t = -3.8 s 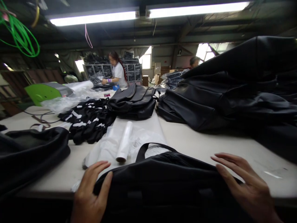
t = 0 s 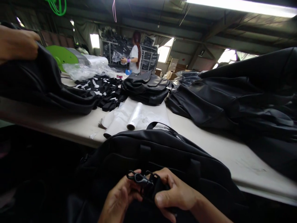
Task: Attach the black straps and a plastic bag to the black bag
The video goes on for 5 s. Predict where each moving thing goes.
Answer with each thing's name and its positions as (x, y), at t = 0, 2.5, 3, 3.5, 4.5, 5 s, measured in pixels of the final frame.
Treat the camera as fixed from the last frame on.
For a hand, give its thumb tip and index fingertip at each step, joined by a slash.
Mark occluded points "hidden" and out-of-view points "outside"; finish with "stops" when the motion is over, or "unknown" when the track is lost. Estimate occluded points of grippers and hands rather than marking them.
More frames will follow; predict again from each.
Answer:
black duffel bag: (160, 167) outside (137, 198) (140, 189) (137, 187) (140, 187)
black shoulder strap with clips: (149, 185) (126, 177) (124, 160) (123, 147) (131, 148) (132, 147)
right hand: (158, 202)/(144, 201) (126, 192)/(131, 193) unknown

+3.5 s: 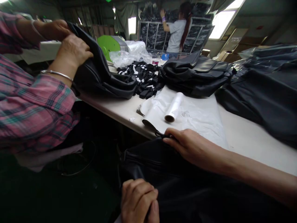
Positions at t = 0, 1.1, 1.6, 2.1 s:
black duffel bag: (186, 186) (176, 180) (179, 181) (183, 187)
black shoulder strap with clips: (165, 136) (169, 139) (170, 138) (175, 138)
left hand: (149, 201)/(158, 199) (125, 152)/(124, 152) (126, 155)/(126, 155) (127, 152)/(127, 153)
right hand: (162, 141)/(166, 145) (128, 145)/(123, 141) (131, 149)/(124, 147) (134, 147)/(131, 149)

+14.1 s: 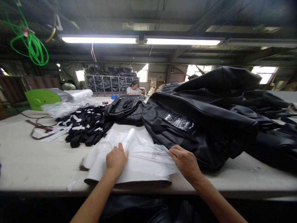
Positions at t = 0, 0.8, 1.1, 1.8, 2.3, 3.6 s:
clear printed plastic bag: (148, 155) (143, 175) (143, 184) (144, 165) (143, 174) (130, 171)
roll of clear film: (127, 141) (129, 142) (130, 142) (129, 141) (131, 142) (117, 140)
left hand: (126, 150)/(119, 146) (127, 151)/(122, 148) (128, 152)/(123, 148) (126, 151)/(121, 148) (129, 153)/(123, 149) (123, 168)/(125, 162)
right hand: (168, 151)/(168, 156) (149, 193)/(159, 209) (146, 208)/outside (151, 158)/(153, 167) (156, 176)/(158, 188) (140, 160)/(143, 165)

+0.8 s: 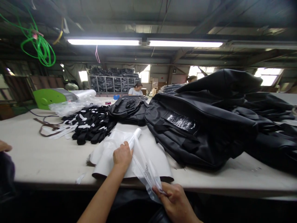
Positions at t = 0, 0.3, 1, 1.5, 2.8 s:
clear printed plastic bag: (146, 170) (146, 179) (148, 162) (147, 169) (134, 167)
roll of clear film: (133, 140) (134, 140) (132, 139) (135, 141) (122, 138)
left hand: (130, 149)/(125, 146) (131, 149)/(126, 145) (130, 148)/(125, 145) (132, 150)/(127, 146) (129, 163)/(130, 158)
right hand: (152, 186)/(162, 202) (150, 199)/(161, 216) (155, 154)/(156, 163) (160, 169)/(161, 182) (143, 157)/(146, 162)

